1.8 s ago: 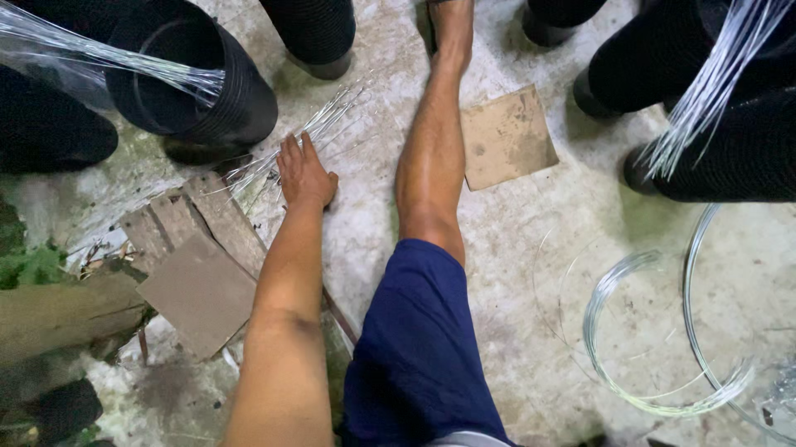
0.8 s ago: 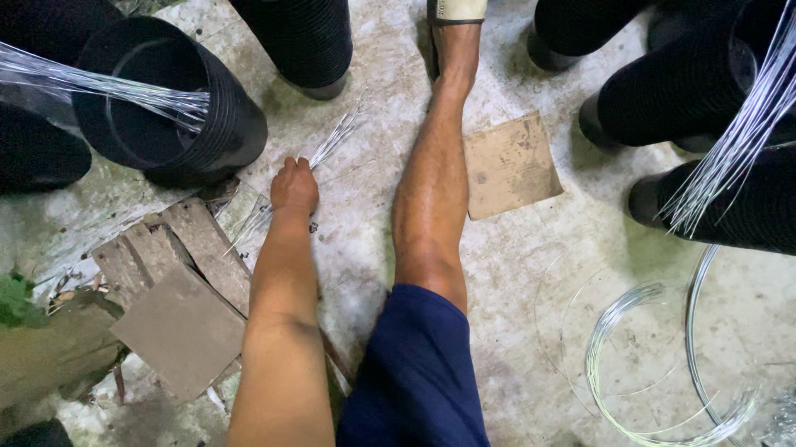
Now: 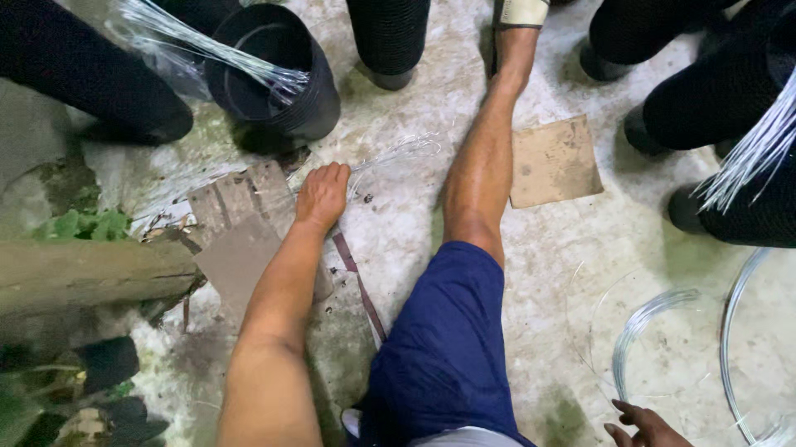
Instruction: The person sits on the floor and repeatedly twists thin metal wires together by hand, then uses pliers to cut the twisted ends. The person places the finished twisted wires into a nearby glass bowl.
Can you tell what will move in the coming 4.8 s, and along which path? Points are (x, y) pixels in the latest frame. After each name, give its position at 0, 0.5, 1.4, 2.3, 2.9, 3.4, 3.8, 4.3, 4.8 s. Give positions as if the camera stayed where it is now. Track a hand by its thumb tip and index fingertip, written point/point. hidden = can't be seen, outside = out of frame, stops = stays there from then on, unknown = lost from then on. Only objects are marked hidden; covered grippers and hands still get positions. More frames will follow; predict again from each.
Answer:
bundle of thin silver wires with looped ends: (348, 174) (431, 216) (533, 301) (533, 289) (615, 265) (554, 251) (572, 269) (579, 276) (570, 270)
left hand: (342, 180)/(345, 173) (440, 223)/(441, 217) (544, 321)/(549, 315) (585, 363)/(653, 356) (596, 354)/(617, 314) (561, 232)/(582, 241) (589, 278)/(609, 283) (588, 287)/(603, 286) (583, 287)/(592, 288)
right hand: (594, 412)/(608, 385) (637, 391)/(656, 368) (742, 374)/(681, 329) (578, 372)/(570, 357) (605, 347)/(583, 352) (697, 378)/(643, 332) (665, 365)/(640, 323) (591, 375)/(606, 357) (588, 370)/(599, 362)

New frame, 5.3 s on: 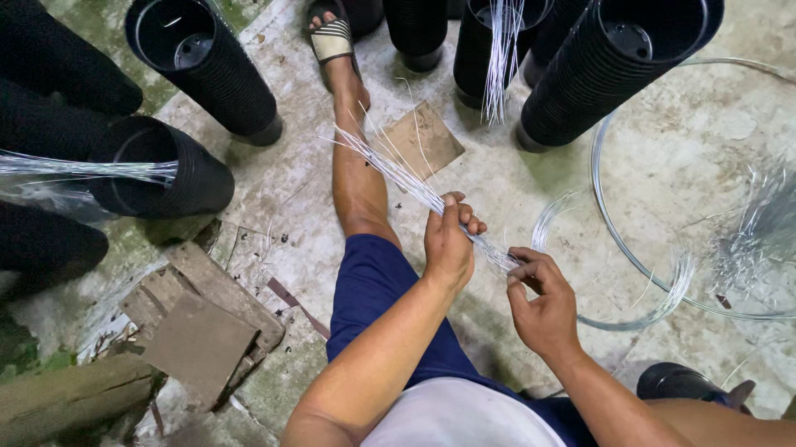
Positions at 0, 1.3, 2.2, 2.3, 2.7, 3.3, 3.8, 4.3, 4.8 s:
bundle of thin silver wires with looped ends: (429, 199) (491, 260) (457, 291) (457, 291) (460, 302) (462, 310) (471, 317) (471, 312) (466, 306)
left hand: (451, 199)/(463, 199) (484, 275)/(482, 304) (450, 298)/(439, 323) (448, 298)/(438, 324) (450, 310)/(432, 337) (452, 319)/(435, 348) (454, 326)/(437, 356) (456, 320)/(439, 350) (448, 316)/(428, 333)
right hand: (511, 281)/(512, 277) (598, 214)/(613, 192) (620, 249)/(614, 228) (606, 259)/(591, 245) (585, 301)/(578, 310) (610, 281)/(601, 263) (572, 289)/(574, 278) (571, 281)/(575, 273) (569, 303)/(564, 298)

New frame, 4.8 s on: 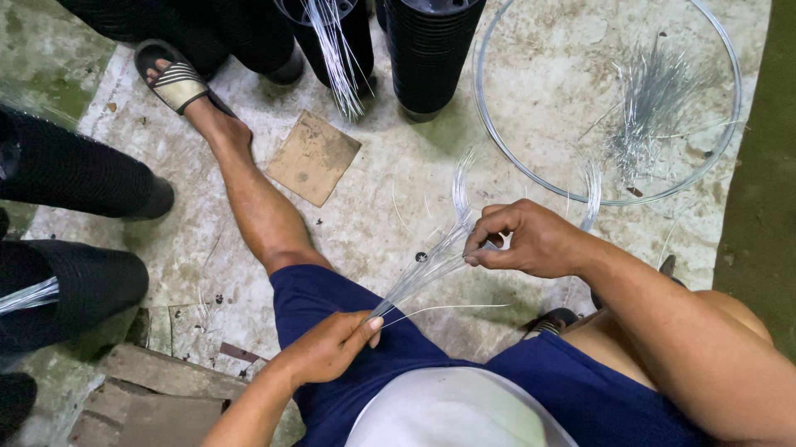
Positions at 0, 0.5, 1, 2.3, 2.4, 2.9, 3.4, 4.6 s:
bundle of thin silver wires with looped ends: (388, 304) (379, 315) (366, 306) (368, 303) (365, 293) (431, 255) (445, 242) (364, 213)
left hand: (377, 321)/(369, 343) (369, 333)/(355, 367) (362, 319)/(348, 352) (366, 319)/(356, 350) (367, 307)/(362, 336) (427, 281)/(419, 269) (437, 266)/(442, 277) (380, 224)/(388, 217)
right hand: (474, 264)/(469, 260) (484, 275)/(467, 261) (499, 224)/(485, 207) (497, 220)/(497, 213) (507, 205)/(506, 191) (431, 244)/(424, 234) (452, 216)/(435, 225) (451, 227)/(420, 239)

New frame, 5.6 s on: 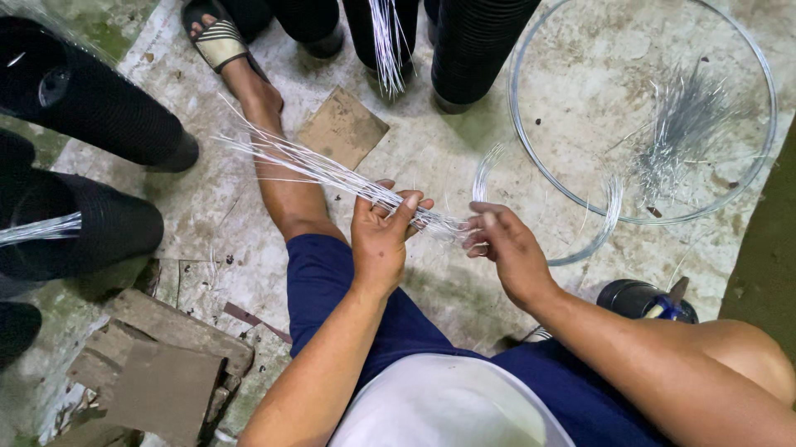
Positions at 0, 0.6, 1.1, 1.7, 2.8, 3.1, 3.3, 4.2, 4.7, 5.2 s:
bundle of thin silver wires with looped ends: (361, 186) (376, 188) (373, 183) (355, 198) (363, 196) (379, 193) (383, 195) (381, 207) (385, 239) (397, 237)
left hand: (412, 200)/(392, 182) (442, 208)/(428, 198) (443, 212)/(440, 202) (432, 221)/(435, 215) (433, 210)/(434, 205) (452, 214)/(451, 209) (455, 215)/(454, 212) (338, 165)/(354, 168) (299, 160)/(318, 182) (317, 176)/(333, 190)
right hand: (489, 219)/(471, 209) (520, 213)/(497, 187) (465, 233)/(456, 233) (456, 244)/(448, 232) (525, 209)/(507, 185) (516, 202)/(481, 193) (509, 200)/(477, 195) (450, 253)/(464, 252) (454, 287)/(479, 302) (460, 272)/(473, 273)

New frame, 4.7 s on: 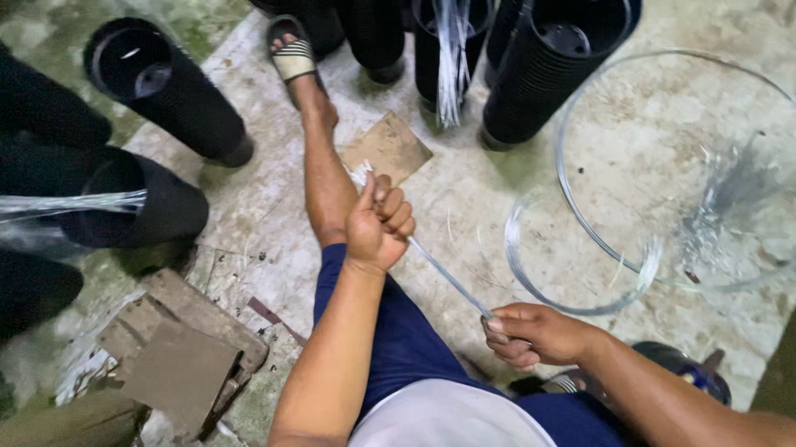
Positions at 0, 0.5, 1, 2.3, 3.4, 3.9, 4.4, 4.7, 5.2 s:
bundle of thin silver wires with looped ends: (433, 261) (440, 261) (447, 277) outside hidden hidden hidden hidden hidden
single thin silver wire: hidden hidden hidden hidden (248, 243) (257, 240) (256, 229) (260, 193) (496, 301)
left hand: (367, 173)/(381, 196) (375, 190)/(387, 206) (413, 183)/(420, 208) (487, 302)/(483, 300) (299, 242)/(282, 233) (259, 263)/(252, 259) (264, 266)/(262, 262) (282, 253)/(281, 242) (439, 344)/(453, 338)
right hand: (491, 320)/(514, 340) (497, 307)/(509, 310) (491, 336)/(499, 338) (775, 241)/(758, 250) unknown

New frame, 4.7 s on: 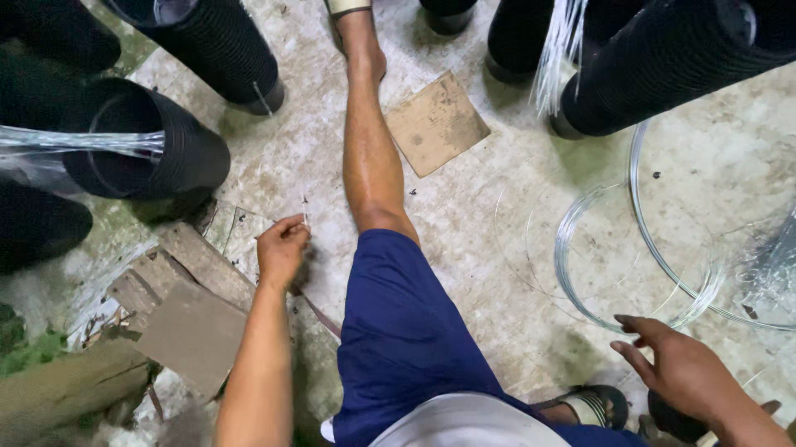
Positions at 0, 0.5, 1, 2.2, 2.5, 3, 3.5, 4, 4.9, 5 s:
single thin silver wire: (286, 161) (552, 327) (658, 331) (661, 332) (656, 328) (669, 340) (685, 348) (692, 388) (648, 351) (649, 352)
left hand: (306, 228)/(305, 215) (478, 360)/(493, 353) (522, 351)/(528, 343) (642, 299)/(640, 296) (629, 291)/(627, 291) (646, 305)/(644, 311) (655, 315)/(646, 321) (657, 357)/(647, 374) (620, 325)/(612, 327) (619, 325)/(618, 317)
right hand: (613, 344)/(622, 318) (634, 291)/(622, 263) (653, 309)/(637, 308) (635, 311)/(625, 310) (640, 305)/(630, 309) (654, 317)/(639, 325) (666, 336)/(652, 344) (660, 370)/(662, 395) (617, 348)/(608, 357) (617, 348)/(608, 357)

